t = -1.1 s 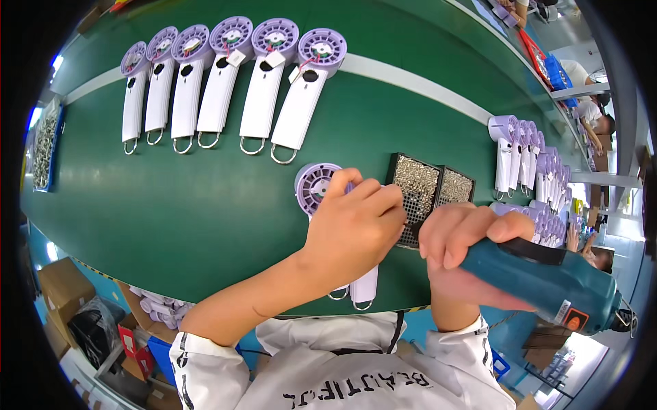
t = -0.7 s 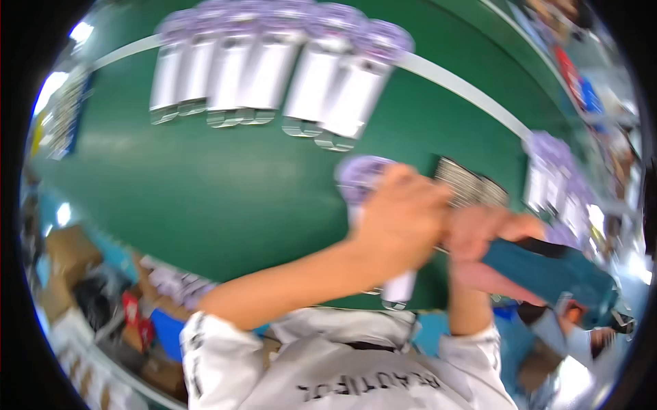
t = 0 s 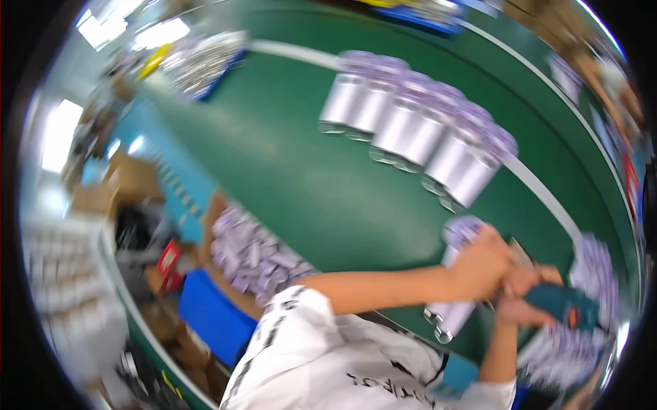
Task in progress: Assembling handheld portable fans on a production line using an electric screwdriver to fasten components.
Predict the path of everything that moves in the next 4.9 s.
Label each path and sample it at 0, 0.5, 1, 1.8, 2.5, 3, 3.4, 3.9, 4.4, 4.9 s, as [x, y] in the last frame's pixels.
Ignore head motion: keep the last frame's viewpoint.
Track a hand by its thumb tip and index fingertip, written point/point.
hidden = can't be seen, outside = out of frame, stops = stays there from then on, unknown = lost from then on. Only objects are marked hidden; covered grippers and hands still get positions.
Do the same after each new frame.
teal electric screwdriver: [554, 302] [577, 369] [579, 355] [571, 328] [564, 267] [565, 296] [582, 322] [586, 347] [583, 334] [576, 355]
left hand: [495, 279]/[495, 277] [486, 305]/[498, 301] [482, 306]/[495, 303] [475, 280]/[501, 242] [476, 277]/[484, 248] [468, 275]/[482, 245] [469, 270]/[486, 242] [485, 287]/[506, 263] [488, 275]/[502, 264] [488, 316]/[495, 311]
right hand: [553, 334]/[549, 273] [579, 396]/[598, 349] [582, 383]/[596, 331] [556, 370]/[573, 288] [552, 291]/[518, 234] [552, 320]/[554, 245] [572, 356]/[583, 292] [576, 382]/[602, 317] [574, 368]/[594, 307] [580, 385]/[594, 336]

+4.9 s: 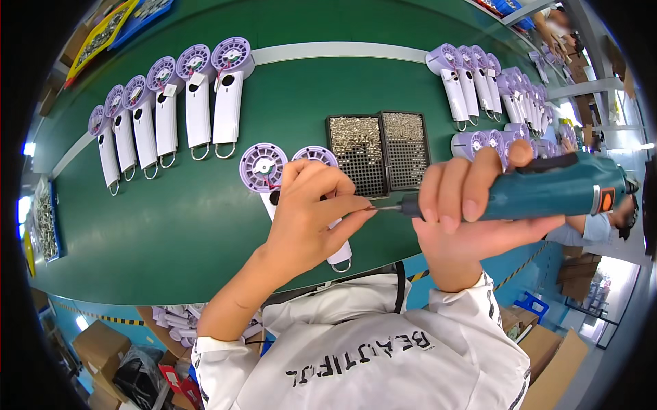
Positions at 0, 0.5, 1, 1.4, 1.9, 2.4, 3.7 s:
teal electric screwdriver: [524, 192] [505, 190] [504, 188] [444, 184] [377, 208] [383, 173] [526, 186]
purple and white handheld fan: [275, 203] [275, 203] [275, 203] [275, 203] [275, 203] [275, 203] [317, 235]
left hand: [363, 218]/[362, 208] [352, 230]/[350, 218] [344, 226]/[342, 216] [316, 198]/[311, 184] [311, 199]/[299, 182] [309, 202]/[296, 182] [338, 226]/[327, 195]
right hand: [569, 222]/[531, 150] [558, 218]/[511, 134] [549, 217]/[484, 149] [479, 250]/[348, 141] [293, 212]/[298, 185] [288, 191]/[305, 194] [552, 222]/[526, 145]

